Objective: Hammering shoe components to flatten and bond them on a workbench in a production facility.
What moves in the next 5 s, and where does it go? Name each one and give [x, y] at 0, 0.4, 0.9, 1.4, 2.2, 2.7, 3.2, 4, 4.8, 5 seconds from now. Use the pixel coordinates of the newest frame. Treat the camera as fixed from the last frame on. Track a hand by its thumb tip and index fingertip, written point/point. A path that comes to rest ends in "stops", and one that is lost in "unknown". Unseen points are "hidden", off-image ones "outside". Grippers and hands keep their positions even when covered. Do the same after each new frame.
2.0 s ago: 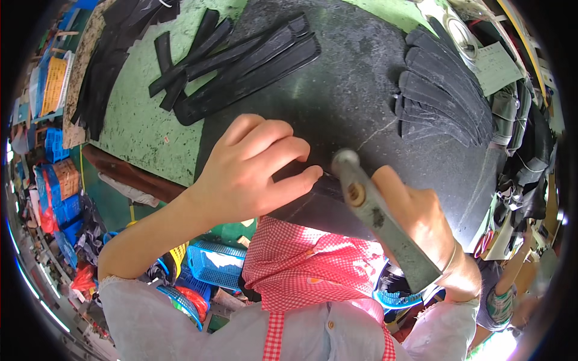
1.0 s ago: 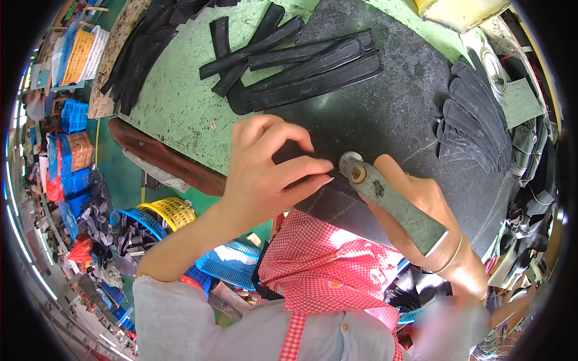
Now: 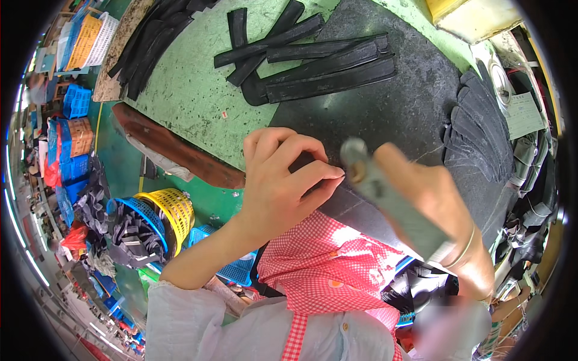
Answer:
metal hammer: [390, 199] [390, 198] [375, 207] [455, 189] [425, 265] [425, 256] [423, 252] [412, 236] [398, 206] [385, 201]
black leather strip: [348, 185] [349, 188] [352, 212] [391, 171] [392, 198] [394, 184] [384, 190] [366, 152] [339, 146] [339, 148]
left hand: [320, 181]/[326, 174] [318, 188]/[328, 180] [334, 220]/[345, 204] [376, 215]/[391, 200] [385, 210]/[405, 210] [386, 207]/[405, 203] [371, 201]/[394, 201] [355, 178]/[370, 176] [326, 154]/[345, 146] [320, 150]/[337, 142]
right hand: [373, 193]/[375, 172] [372, 195]/[378, 170] [365, 204]/[370, 184] [427, 197]/[429, 188] [419, 256]/[427, 252] [422, 249]/[433, 237] [424, 242]/[431, 234] [404, 231]/[413, 215] [385, 205]/[389, 181] [376, 199]/[382, 170]

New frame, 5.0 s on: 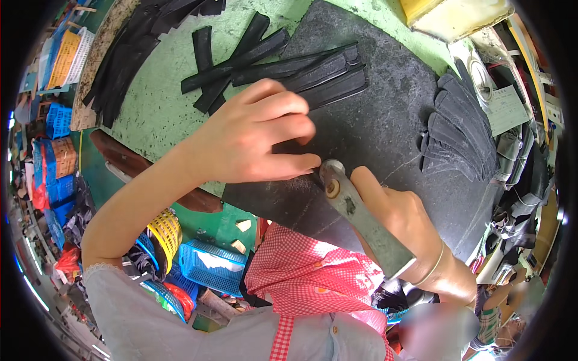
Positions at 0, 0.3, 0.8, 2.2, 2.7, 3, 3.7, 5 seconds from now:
metal hammer: [361, 217] [365, 190] [484, 210] [412, 274] [408, 270] [413, 261] [401, 249] [384, 219]
black leather strip: [312, 167] [323, 185] [304, 107] stops
black leather strip: [459, 137] [459, 137] [471, 149] [382, 225] [377, 201] [372, 186] [351, 185] [327, 194]
left hand: [293, 169]/[309, 162] [333, 240]/[356, 232] [442, 155]/[466, 143] [380, 231]/[390, 233] [364, 221]/[383, 217] [360, 213]/[380, 211] [341, 201]/[361, 196] [308, 195]/[319, 187]
right hand: [352, 215]/[357, 186] [343, 185]/[348, 174] [465, 211]/[472, 194] [404, 272]/[409, 261] [406, 263]/[414, 256] [405, 255]/[411, 245] [395, 240]/[402, 229] [367, 216]/[370, 198]

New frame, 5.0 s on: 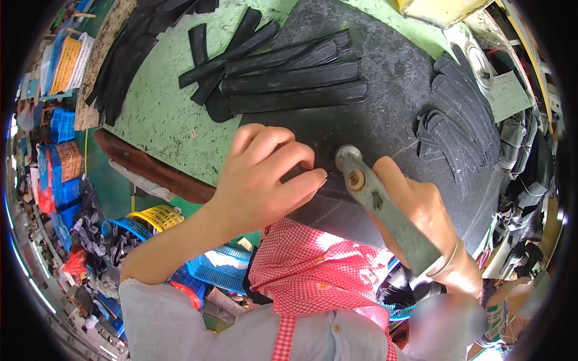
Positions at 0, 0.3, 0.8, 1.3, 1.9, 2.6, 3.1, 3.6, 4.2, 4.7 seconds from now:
metal hammer: [384, 208] [379, 204] [374, 203] [366, 209] [359, 208] [413, 268] [422, 255] [430, 233] [415, 241] [401, 235]
black leather strip: [325, 182] [324, 186] [322, 189] [325, 192] [335, 215] [360, 195] [362, 197] [354, 188] [346, 192] [331, 172]
left hand: [307, 185]/[317, 176] [305, 185]/[312, 179] [303, 188]/[309, 180] [300, 192]/[307, 184] [345, 257]/[351, 224] [366, 218]/[393, 197] [367, 206]/[388, 205] [361, 201]/[380, 198] [341, 198]/[362, 197] [326, 188]/[345, 183]
right hand: [366, 205]/[369, 185] [359, 208]/[365, 182] [354, 210]/[358, 180] [350, 209]/[355, 187] [349, 206]/[353, 190] [403, 260]/[410, 250] [410, 249]/[417, 240] [417, 234]/[425, 222] [402, 236]/[409, 224] [384, 229]/[393, 214]

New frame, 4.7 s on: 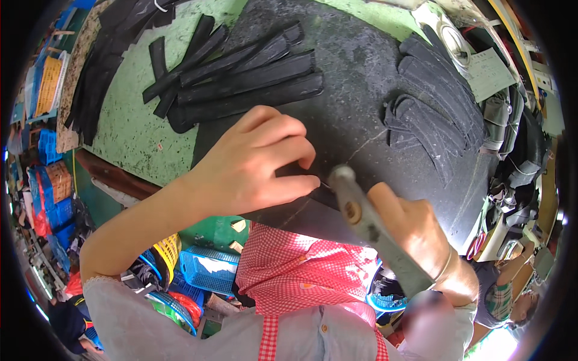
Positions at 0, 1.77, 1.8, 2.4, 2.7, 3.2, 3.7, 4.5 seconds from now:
metal hammer: [375, 230] [464, 147] [473, 150] [437, 243] [411, 267] [403, 260] [403, 259] [418, 241]
black leather strip: [294, 171] [223, 66] stops
black leather strip: [431, 129] [431, 129] [431, 129] [366, 184] [367, 193] [370, 195] [368, 207] [363, 191]
left hand: [293, 187]/[310, 181] [261, 126]/[284, 117] [295, 131]/[323, 123] [341, 206]/[362, 192] [345, 211]/[382, 197] [361, 216]/[382, 205] [360, 212]/[379, 207] [350, 206]/[366, 204]
right hand: [356, 225]/[364, 209] [422, 153]/[423, 129] [441, 154]/[442, 135] [418, 243]/[426, 237] [402, 258]/[409, 249] [395, 257]/[402, 244] [391, 261]/[400, 242] [402, 244]/[413, 230]

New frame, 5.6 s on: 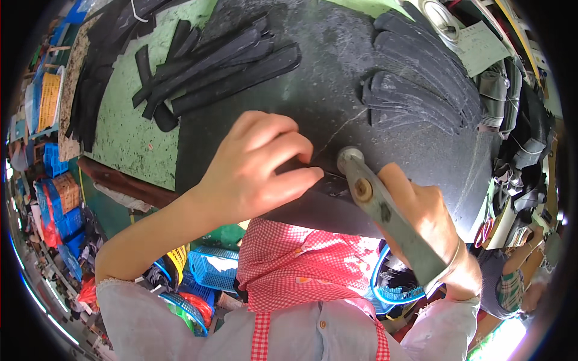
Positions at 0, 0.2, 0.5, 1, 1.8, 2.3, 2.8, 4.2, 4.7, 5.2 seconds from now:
metal hammer: [388, 215] [378, 207] [372, 199] [345, 191] [339, 183] [323, 184] [323, 189] [394, 242] [401, 234] [397, 231]
black leather strip: [298, 170] [299, 177] [294, 174] [275, 171] [276, 176] [278, 179] [285, 181] [331, 172] [327, 183] [313, 180]
left hand: [298, 179]/[314, 173] [289, 176]/[306, 168] [276, 176]/[289, 166] [262, 171]/[268, 159] [261, 179]/[262, 172] [262, 185]/[261, 175] [263, 190]/[261, 183] [335, 195]/[355, 187] [334, 194]/[352, 190] [313, 189]/[331, 184]
right hand: [368, 209]/[375, 196] [361, 212]/[367, 192] [349, 201]/[356, 181] [327, 202]/[328, 173] [310, 189]/[313, 165] [304, 184]/[304, 164] [303, 191]/[301, 166] [377, 248]/[389, 227] [387, 231]/[396, 214] [382, 224]/[387, 208]

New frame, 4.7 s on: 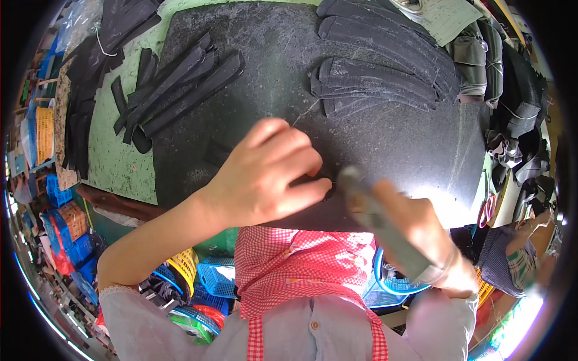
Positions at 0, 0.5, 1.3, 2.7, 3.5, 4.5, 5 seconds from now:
metal hammer: [379, 224] [371, 221] [325, 207] [250, 153] [458, 186] [391, 251] [389, 249]
black leather strip: [289, 180] [273, 180] [233, 151] [237, 163] [198, 88] stops
black leather strip: [379, 74] [379, 74] [379, 74] [379, 74] [384, 89] [302, 195] [310, 189]
left hand: [304, 191]/[319, 185] [283, 189]/[297, 182] [249, 172]/[254, 163] [260, 221]/[270, 196] [363, 105]/[380, 88] [282, 196]/[316, 177] [318, 206]/[331, 203]
right hand: [363, 222]/[370, 203] [355, 215]/[356, 198] [317, 204]/[315, 185] [228, 170]/[226, 151] [432, 198]/[436, 177] [377, 257]/[383, 238] [376, 244]/[383, 233]

